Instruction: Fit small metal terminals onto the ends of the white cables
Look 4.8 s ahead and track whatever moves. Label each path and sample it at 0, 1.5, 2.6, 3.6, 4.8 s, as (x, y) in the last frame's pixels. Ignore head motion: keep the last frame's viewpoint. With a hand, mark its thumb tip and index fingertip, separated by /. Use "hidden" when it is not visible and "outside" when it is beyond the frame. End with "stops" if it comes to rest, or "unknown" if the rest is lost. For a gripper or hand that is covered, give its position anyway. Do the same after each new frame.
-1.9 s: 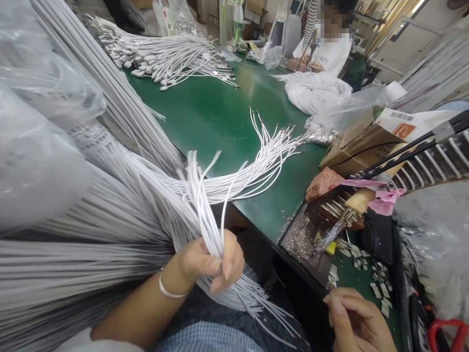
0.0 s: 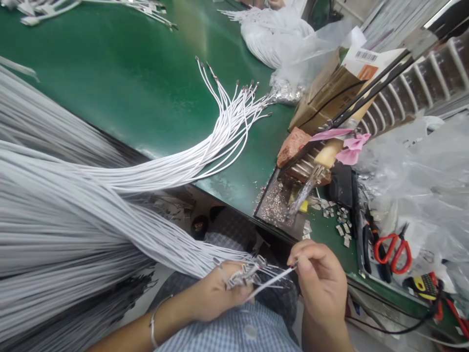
small bunch of white cables: (243, 277) (254, 263) (262, 272) (263, 269) (260, 275)
left hand: (251, 288)/(247, 304) (251, 270)/(249, 275) (265, 280)/(259, 298) (264, 272)/(258, 293) (267, 276)/(253, 299)
right hand: (301, 258)/(297, 264) (289, 269)/(291, 270) (304, 263)/(297, 262) (299, 275)/(296, 274) (282, 262)/(286, 279)

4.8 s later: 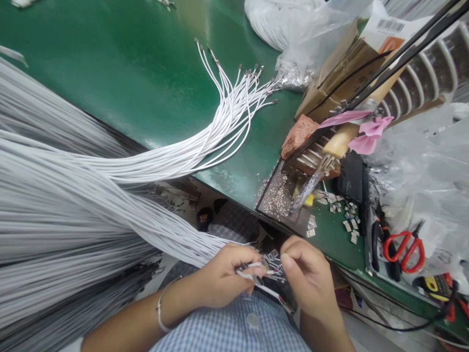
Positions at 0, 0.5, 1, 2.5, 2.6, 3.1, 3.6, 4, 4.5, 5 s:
small bunch of white cables: (260, 270) (260, 272) (260, 270) (264, 263) (259, 261) (256, 267) (258, 259) (258, 259) (265, 271) (270, 265)
left hand: (267, 271)/(253, 292) (268, 274)/(244, 291) (268, 273)/(250, 298) (259, 255)/(268, 261) (263, 266)/(267, 263) (262, 273)/(262, 265) (263, 268)/(258, 276) (263, 266)/(258, 276) (266, 284)/(262, 293) (272, 272)/(273, 290)
right hand: (284, 257)/(287, 275) (281, 257)/(283, 274) (281, 261)/(273, 261) (284, 284)/(281, 291) (274, 274)/(270, 275) (268, 269)/(262, 273) (278, 273)/(274, 273) (279, 273)/(275, 273) (287, 269)/(280, 264) (283, 258)/(287, 275)

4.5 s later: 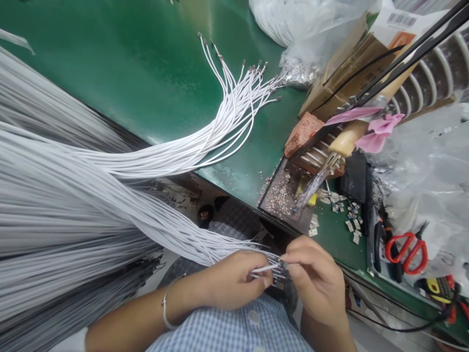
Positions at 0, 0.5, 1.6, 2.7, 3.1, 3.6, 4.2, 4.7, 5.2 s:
large bunch of white cables: (195, 150) (195, 150) (180, 162) (66, 230) (180, 245) (213, 240) (220, 241) (222, 238) (226, 238)
left hand: (267, 282)/(263, 290) (274, 270)/(274, 288) (189, 179)/(162, 153) outside/(97, 347) (196, 318)/(205, 310) (232, 252)/(236, 262) (241, 257)/(241, 267) (246, 254)/(245, 267) (246, 254)/(247, 255)
right hand: (289, 268)/(282, 262) (285, 256)/(289, 273) (270, 265)/(275, 283) (260, 264)/(268, 280) (263, 261)/(268, 277) (260, 255)/(253, 252) (265, 245)/(264, 261) (271, 249)/(264, 258) (264, 248)/(260, 258)

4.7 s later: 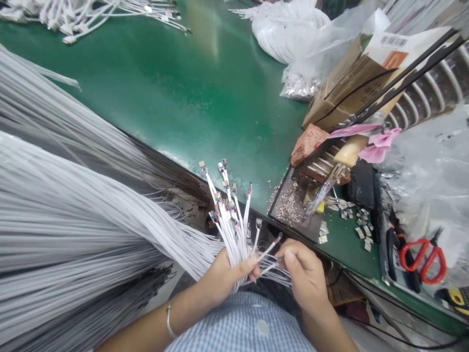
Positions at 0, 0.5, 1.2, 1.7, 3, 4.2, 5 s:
large bunch of white cables: (237, 244) (240, 244) (243, 245) (243, 246) (242, 249) (244, 249) (249, 256)
left hand: (260, 260)/(259, 273) (260, 260)/(260, 261) (263, 262)/(260, 262) (262, 260)/(255, 265) (260, 260)/(257, 262) (261, 261)/(257, 260) (265, 271)/(261, 268)
right hand: (284, 255)/(277, 263) (277, 254)/(274, 263) (278, 257)/(275, 264) (273, 257)/(273, 255) (280, 254)/(281, 267) (281, 255)/(286, 275) (275, 256)/(276, 264)

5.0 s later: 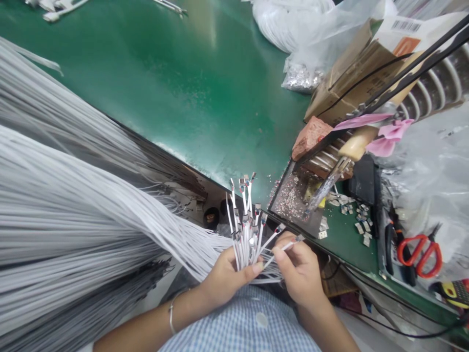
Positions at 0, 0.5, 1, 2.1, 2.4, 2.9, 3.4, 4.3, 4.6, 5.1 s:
left hand: (263, 266)/(259, 263) (266, 273)/(266, 264) (264, 264)/(260, 261) (261, 256)/(258, 259) (266, 264)/(259, 269) (262, 261)/(262, 264) (268, 267)/(265, 268) (269, 272)/(264, 272) (267, 265)/(266, 269) (266, 264)/(258, 267)
right hand: (274, 251)/(275, 259) (273, 251)/(272, 253) (268, 252)/(267, 253) (276, 258)/(273, 254) (274, 253)/(271, 244) (274, 255)/(282, 263) (263, 257)/(269, 261) (277, 252)/(278, 259) (271, 256)/(280, 269) (265, 255)/(274, 266)

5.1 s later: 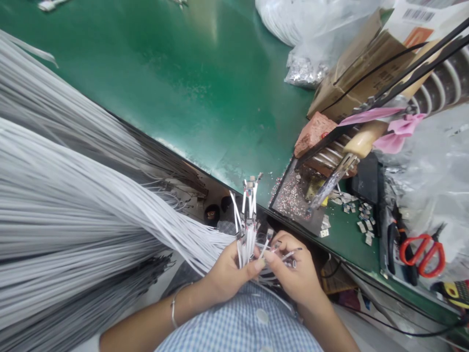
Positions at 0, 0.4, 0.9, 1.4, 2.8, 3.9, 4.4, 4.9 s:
left hand: (266, 262)/(258, 265) (266, 262)/(262, 269) (265, 260)/(257, 257) (264, 262)/(258, 257) (263, 260)/(258, 269) (264, 259)/(263, 252) (262, 261)/(266, 258) (260, 255)/(255, 268)
right hand: (265, 253)/(275, 264) (267, 254)/(271, 264) (263, 258)/(267, 257) (268, 250)/(273, 262) (273, 241)/(276, 250) (259, 254)/(266, 259) (259, 253)/(258, 244) (268, 245)/(271, 259)

